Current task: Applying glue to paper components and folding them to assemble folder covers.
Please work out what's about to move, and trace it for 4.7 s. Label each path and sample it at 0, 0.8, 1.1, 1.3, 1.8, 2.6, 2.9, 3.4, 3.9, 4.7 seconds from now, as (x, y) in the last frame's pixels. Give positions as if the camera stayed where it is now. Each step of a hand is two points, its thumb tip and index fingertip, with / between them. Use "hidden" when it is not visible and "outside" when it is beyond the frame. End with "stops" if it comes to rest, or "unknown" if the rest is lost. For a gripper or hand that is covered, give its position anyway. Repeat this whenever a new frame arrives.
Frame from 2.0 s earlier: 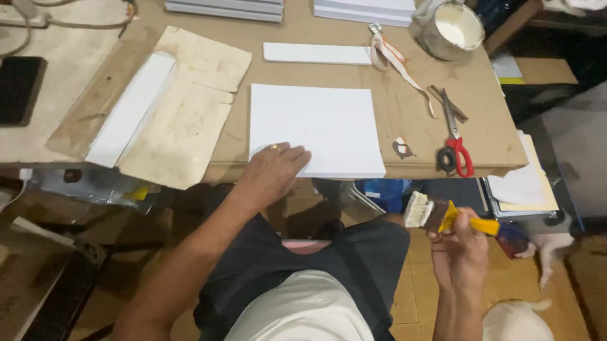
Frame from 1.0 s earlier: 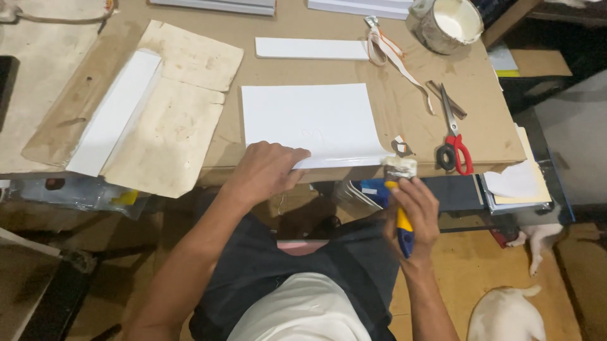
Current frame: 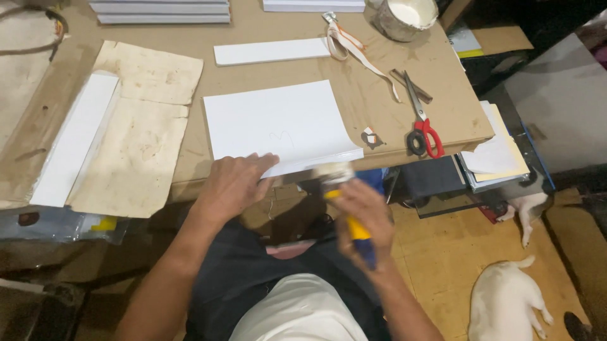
glue brush with yellow and blue handle: (350, 212) (357, 213) (305, 215) (264, 233) (287, 221) (248, 240) (287, 220) (258, 235) (280, 229) (405, 191)
left hand: (270, 177)/(275, 161) (247, 187)/(240, 164) (235, 187)/(240, 166) (239, 187)/(240, 165) (232, 185)/(240, 168) (242, 188)/(239, 168) (234, 187)/(242, 168) (241, 185)/(240, 169) (221, 186)/(238, 165) (230, 180)/(237, 167)
right hand: (335, 229)/(338, 200) (344, 207)/(348, 195) (299, 213)/(292, 201) (252, 235)/(247, 221) (277, 218)/(274, 206) (236, 240)/(229, 226) (278, 217)/(273, 204) (248, 237)/(246, 222) (266, 231)/(268, 216) (389, 185)/(396, 177)

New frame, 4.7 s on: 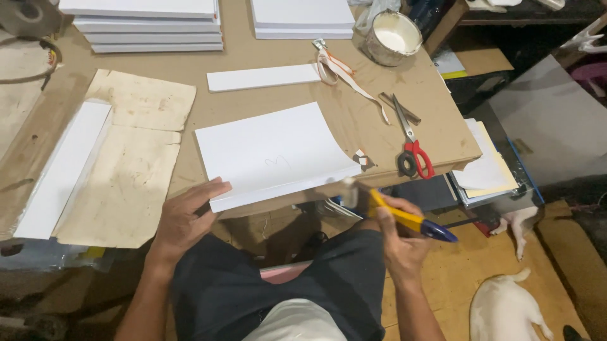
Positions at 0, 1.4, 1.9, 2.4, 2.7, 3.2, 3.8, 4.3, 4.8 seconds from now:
glue brush with yellow and blue handle: (395, 214) (298, 235) (398, 146) (441, 164) (346, 274) (249, 284) (241, 333) (466, 134) (421, 64)
left hand: (220, 205)/(228, 191) (217, 208)/(228, 187) (220, 197)/(221, 179) (219, 200)/(218, 182) (236, 203)/(241, 191) (257, 213)/(264, 201) (261, 209)/(265, 198) (225, 187)/(235, 185) (214, 189)/(226, 179)
right hand: (379, 208)/(385, 200) (293, 237)/(300, 230) (407, 134)/(394, 135) (450, 156)/(437, 155) (343, 292)/(346, 257) (249, 282)/(244, 269) outside/(234, 320) (469, 130)/(471, 123) (431, 69)/(423, 68)

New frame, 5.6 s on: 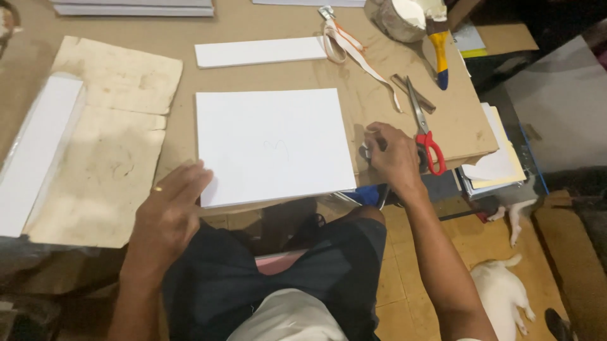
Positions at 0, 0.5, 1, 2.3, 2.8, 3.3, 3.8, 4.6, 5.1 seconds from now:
small white piece of binding tape: (368, 145) (354, 188) (343, 229) (351, 195) (350, 194) (350, 194) (351, 194) (351, 195) hidden
left hand: (185, 204)/(208, 175) (351, 208)/(341, 183) (342, 232)/(345, 233) (310, 193)/(305, 185) (300, 191)/(291, 181) (300, 193)/(291, 183) (299, 193)/(291, 182) stops
right hand: (370, 140)/(369, 129) (359, 182)/(369, 165) (353, 237)/(343, 231) (353, 198)/(353, 192) (349, 195)/(352, 188) (350, 195)/(354, 187) (352, 195)/(352, 191) (354, 194)/(352, 192) (355, 200)/(358, 193)

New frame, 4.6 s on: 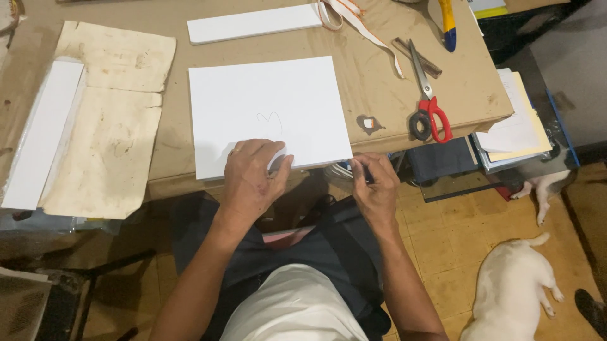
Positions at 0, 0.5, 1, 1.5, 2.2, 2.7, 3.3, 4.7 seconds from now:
small white piece of binding tape: (368, 123) (368, 123) (368, 123) (368, 123) (358, 143) (325, 178) (199, 191) (201, 186)
left hand: (290, 157)/(285, 148) (289, 157)/(284, 147) (287, 157)/(283, 148) (289, 160)/(286, 149) (340, 167)/(343, 156) (312, 186)/(314, 182) (199, 199)/(194, 192) (203, 189)/(198, 183)
right hand: (353, 159)/(351, 157) (355, 166)/(358, 159) (350, 160)/(355, 153) (378, 125)/(376, 125) (366, 143)/(362, 144) (334, 180)/(331, 179) (370, 92)/(364, 107) (378, 97)/(372, 102)

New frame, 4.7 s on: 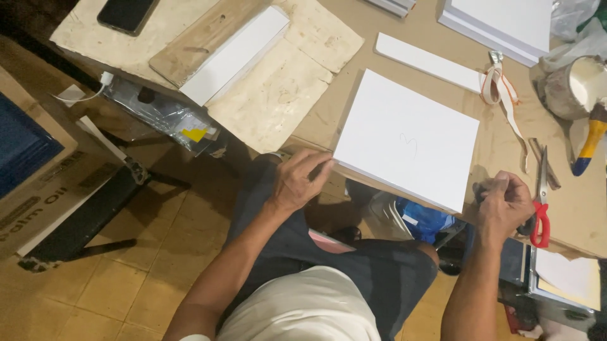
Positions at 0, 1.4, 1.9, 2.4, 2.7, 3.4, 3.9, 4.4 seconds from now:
glue brush with yellow and blue handle: (594, 134) (594, 134) (594, 134) (594, 134) (594, 134) (594, 134) outside outside
left hand: (332, 163)/(331, 155) (339, 172)/(332, 157) (332, 165)/(332, 157) (331, 162)/(333, 158) (342, 162)/(341, 155) (396, 69)/(397, 74) (342, 98)/(345, 94) (290, 110)/(282, 114)
right hand: (507, 173)/(496, 174) (503, 174)/(492, 176) (503, 175)/(493, 177) (499, 177)/(491, 179) (498, 177)/(494, 173) (575, 148)/(577, 145) outside outside

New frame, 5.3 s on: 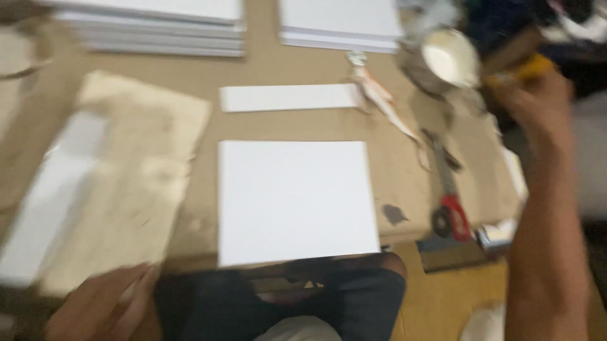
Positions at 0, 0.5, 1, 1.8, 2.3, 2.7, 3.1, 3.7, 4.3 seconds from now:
glue brush with yellow and blue handle: (512, 72) (236, 107) (82, 121) (70, 111) (59, 178) (85, 153) (12, 301) (24, 283) (93, 214)
left hand: (148, 281)/(152, 270) (63, 282)/(30, 279) (57, 268)/(34, 261) (23, 263)/(18, 262) (92, 119)/(97, 120) (89, 131)/(85, 131) (69, 142)/(72, 136) (70, 145)/(67, 137) (60, 126)/(78, 124)
right hand: (499, 86)/(505, 85) (220, 118)/(225, 100) (65, 139)/(75, 123) (54, 134)/(74, 122) (50, 206)/(62, 194) (103, 177)/(87, 163) (28, 307)/(0, 300) (13, 300)/outside (70, 244)/(75, 218)

